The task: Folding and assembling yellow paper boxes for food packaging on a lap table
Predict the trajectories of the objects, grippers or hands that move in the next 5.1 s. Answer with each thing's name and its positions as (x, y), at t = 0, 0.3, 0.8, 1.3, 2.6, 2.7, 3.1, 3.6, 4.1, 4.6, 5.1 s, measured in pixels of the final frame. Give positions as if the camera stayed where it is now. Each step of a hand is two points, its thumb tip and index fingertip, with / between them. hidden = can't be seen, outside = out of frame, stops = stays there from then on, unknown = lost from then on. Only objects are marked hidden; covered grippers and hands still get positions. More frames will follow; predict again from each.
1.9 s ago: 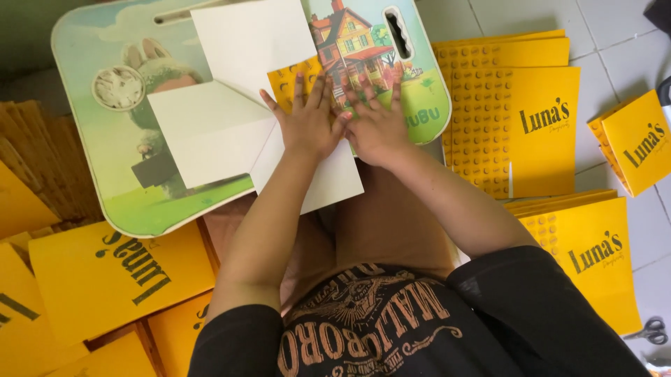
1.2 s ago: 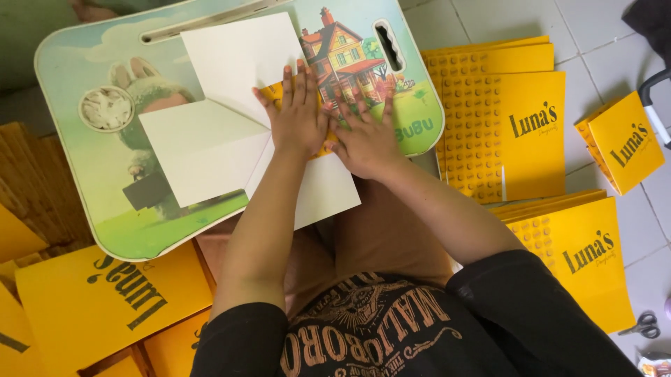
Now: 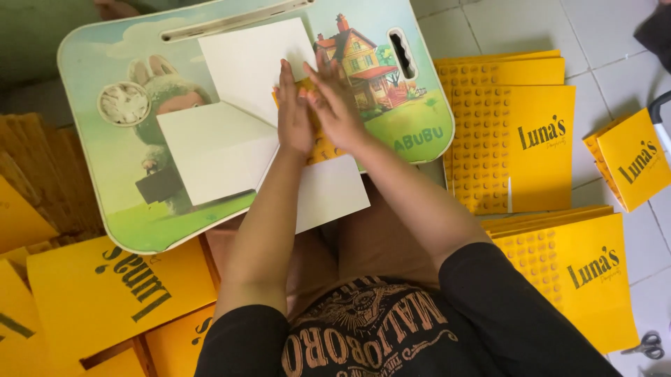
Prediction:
yellow Luna's paper box: (285, 128) (281, 128) (273, 133) (289, 131) (296, 121) (292, 120) (291, 117) (290, 120) stops
left hand: (301, 89)/(285, 62) (239, 101)/(219, 77) (197, 171)/(173, 163) (292, 170)/(249, 133) (330, 179)/(293, 135) (329, 175)/(290, 135) (333, 179)/(289, 136) (338, 178)/(295, 138) (337, 175)/(296, 132) (337, 176)/(295, 133) (293, 159)/(292, 155)
right hand: (310, 94)/(306, 64) (284, 136)/(273, 106) (251, 151)/(246, 120) (264, 105)/(265, 104) (199, 98)/(173, 63) (195, 136)/(156, 99) (179, 93)/(176, 46) (188, 49)/(197, 27) (267, 57)/(259, 14) (273, 72)/(275, 77) (300, 134)/(299, 114)

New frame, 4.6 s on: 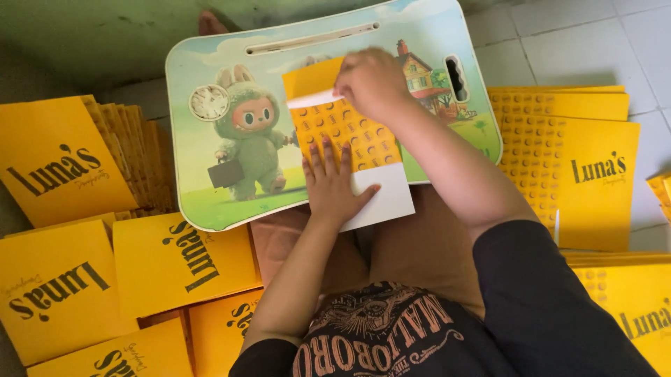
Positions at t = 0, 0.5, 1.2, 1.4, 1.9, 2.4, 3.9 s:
yellow Luna's paper box: (346, 134) (341, 136) (340, 131) (339, 134) (340, 135) (341, 123) (342, 114)
left hand: (378, 185)/(345, 143) (339, 166)/(338, 163) (330, 158)/(314, 104) (337, 134)/(310, 106) (340, 126)/(309, 101) (340, 127)/(328, 100) (343, 144)/(312, 116)
right hand: (333, 87)/(335, 92) (349, 145)/(349, 127) (303, 126)/(312, 85) (342, 107)/(354, 71) (341, 122)/(356, 80) (350, 203)/(350, 198) (325, 143)/(333, 110)

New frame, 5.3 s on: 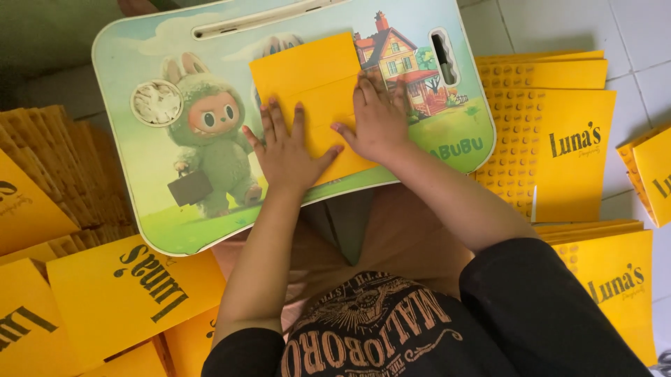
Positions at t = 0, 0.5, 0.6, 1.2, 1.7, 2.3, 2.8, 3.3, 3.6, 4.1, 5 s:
yellow Luna's paper box: (318, 110) (317, 112) (314, 113) (336, 152) (343, 143) (336, 138) (332, 135) (337, 140) (341, 134) (339, 174) (233, 366)
left hand: (342, 145)/(297, 103) (339, 149)/(298, 108) (321, 141)/(293, 109) (280, 169)/(261, 155) (323, 165)/(271, 151) (329, 120)/(293, 90) (320, 120)/(294, 88) (306, 111)/(278, 85) (306, 161)/(278, 143) (311, 208)/(275, 186) outside
right hand: (331, 124)/(358, 82) (326, 135)/(348, 80) (325, 134)/(345, 84) (323, 218)/(307, 182) (384, 163)/(443, 142) (339, 178)/(341, 138) (295, 97)/(302, 57) (341, 110)/(360, 62) (375, 141)/(390, 117) (381, 193)/(394, 173) (245, 334)/(221, 317)

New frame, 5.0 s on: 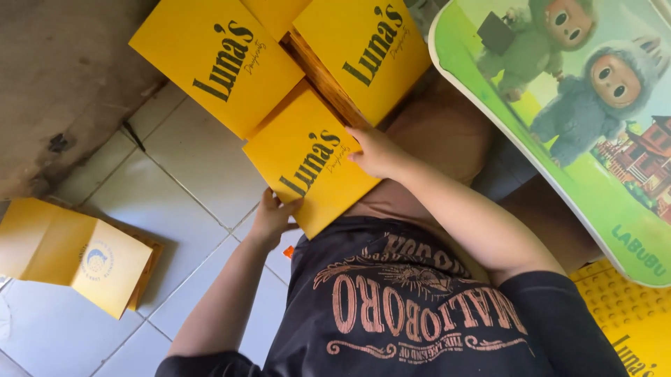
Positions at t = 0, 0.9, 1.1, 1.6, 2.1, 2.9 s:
yellow Luna's paper box: (312, 160) (311, 143) (313, 142) (312, 140) (308, 134) (308, 134)
yellow Luna's paper box: (218, 59) (218, 59) (218, 59) (225, 57) (206, 36) (218, 32)
left hand: (301, 198)/(278, 186) (307, 166)/(277, 156) (309, 163)/(283, 153) (263, 131)/(215, 128) (230, 88)/(187, 90) (237, 90)/(201, 103)
right hand: (349, 156)/(348, 127) (347, 140)/(340, 119) (349, 145)/(340, 137) (304, 132)/(315, 117) (254, 74)/(271, 89) (353, 92)/(364, 83)

